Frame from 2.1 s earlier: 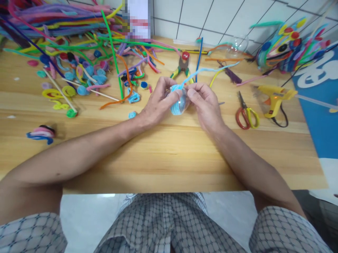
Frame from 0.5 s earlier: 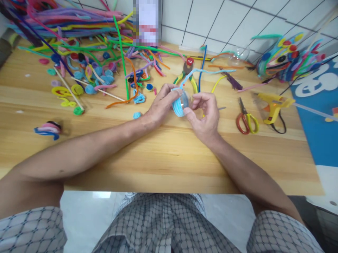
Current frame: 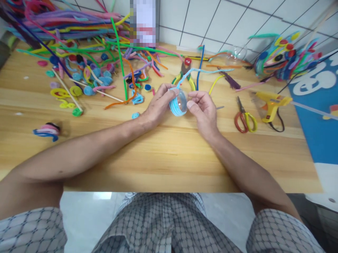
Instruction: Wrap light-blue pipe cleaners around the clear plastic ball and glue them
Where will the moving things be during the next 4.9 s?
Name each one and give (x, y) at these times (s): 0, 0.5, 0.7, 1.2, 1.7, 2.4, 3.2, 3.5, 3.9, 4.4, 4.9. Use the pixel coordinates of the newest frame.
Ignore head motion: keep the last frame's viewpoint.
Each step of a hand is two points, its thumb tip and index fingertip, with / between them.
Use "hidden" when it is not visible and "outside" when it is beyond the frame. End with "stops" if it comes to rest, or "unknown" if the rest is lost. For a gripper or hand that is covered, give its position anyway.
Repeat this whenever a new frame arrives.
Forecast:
left hand: (175, 88)/(176, 91) (176, 87)/(176, 91) (174, 87)/(175, 90) (177, 90)/(176, 91) (184, 100)/(179, 93) (185, 109)/(185, 97) (185, 105)/(181, 96) (188, 110)/(184, 100) (188, 112)/(187, 100) stops
right hand: (185, 104)/(187, 96) (182, 105)/(186, 95) (186, 102)/(187, 95) (175, 112)/(185, 97) (181, 109)/(184, 94) (187, 102)/(188, 95) (180, 110)/(184, 95) (195, 97)/(189, 96) (194, 99)/(185, 104) (190, 102)/(188, 100) (188, 102)/(190, 102)

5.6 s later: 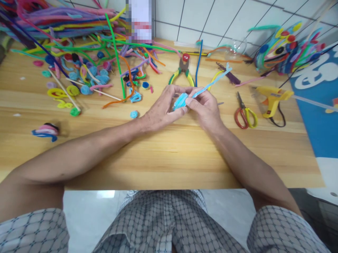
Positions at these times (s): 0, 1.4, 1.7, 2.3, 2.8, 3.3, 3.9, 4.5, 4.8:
left hand: (189, 110)/(187, 95) (182, 98)/(180, 91) (182, 99)/(179, 92) (182, 100)/(179, 92) (181, 101)/(178, 91) (178, 99)/(178, 91) (182, 101)/(179, 89) (182, 101)/(179, 90) (183, 101)/(182, 92)
right hand: (185, 100)/(188, 99) (174, 117)/(183, 93) (172, 117)/(183, 94) (171, 117)/(178, 90) (174, 116)/(177, 92) (173, 116)/(178, 91) (174, 115)/(179, 90) (214, 103)/(226, 85) (267, 110)/(288, 108)

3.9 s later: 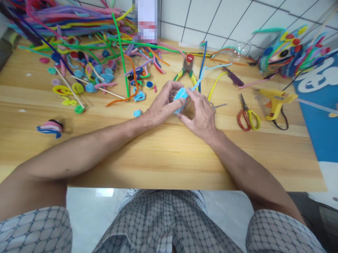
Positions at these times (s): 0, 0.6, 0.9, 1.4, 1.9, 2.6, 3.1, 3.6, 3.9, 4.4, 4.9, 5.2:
yellow hot glue gun: (277, 100) (277, 100) (277, 100) (281, 90) (233, 89) (225, 95) (224, 96) (225, 96) (224, 97) (224, 97) (224, 97) (228, 95)
right hand: (177, 115)/(183, 90) (219, 104)/(230, 86) (271, 113)/(292, 111) (265, 101)/(274, 100) (211, 101)/(221, 108) (211, 107)/(215, 114) (211, 108)/(215, 113) (212, 108)/(215, 112) (211, 109)/(214, 113) (212, 108)/(214, 112) (211, 109)/(213, 112) (215, 106)/(217, 109)

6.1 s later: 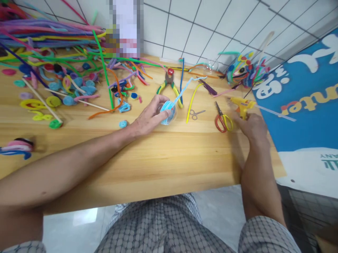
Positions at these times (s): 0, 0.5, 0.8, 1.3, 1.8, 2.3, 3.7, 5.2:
right hand: (233, 116)/(240, 116) (180, 103)/(182, 100) (169, 97)/(172, 98) (169, 97)/(174, 103) (168, 100)/(173, 104) (166, 103)/(172, 104) (170, 109)/(173, 100) (170, 112)/(168, 97)

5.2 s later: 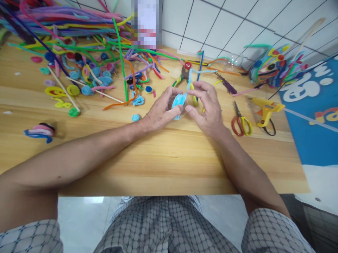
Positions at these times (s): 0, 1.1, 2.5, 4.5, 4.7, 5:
yellow hot glue gun: (268, 108) (268, 108) (268, 108) hidden (272, 94) (236, 100)
right hand: (184, 109)/(185, 93) (188, 106)/(184, 102) (191, 100)/(190, 101) unknown

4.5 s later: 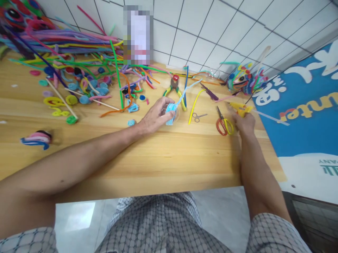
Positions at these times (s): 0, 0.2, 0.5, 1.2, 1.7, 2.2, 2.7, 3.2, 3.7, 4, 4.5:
yellow hot glue gun: hidden (240, 100) (211, 103) (208, 110) (207, 112) (208, 111) (206, 112) (210, 110) (207, 112) stops
left hand: (175, 113)/(173, 105) (177, 113)/(173, 106) (175, 114)/(175, 105) (177, 117)/(179, 106) (176, 117)/(178, 105) (177, 117)/(180, 107) stops

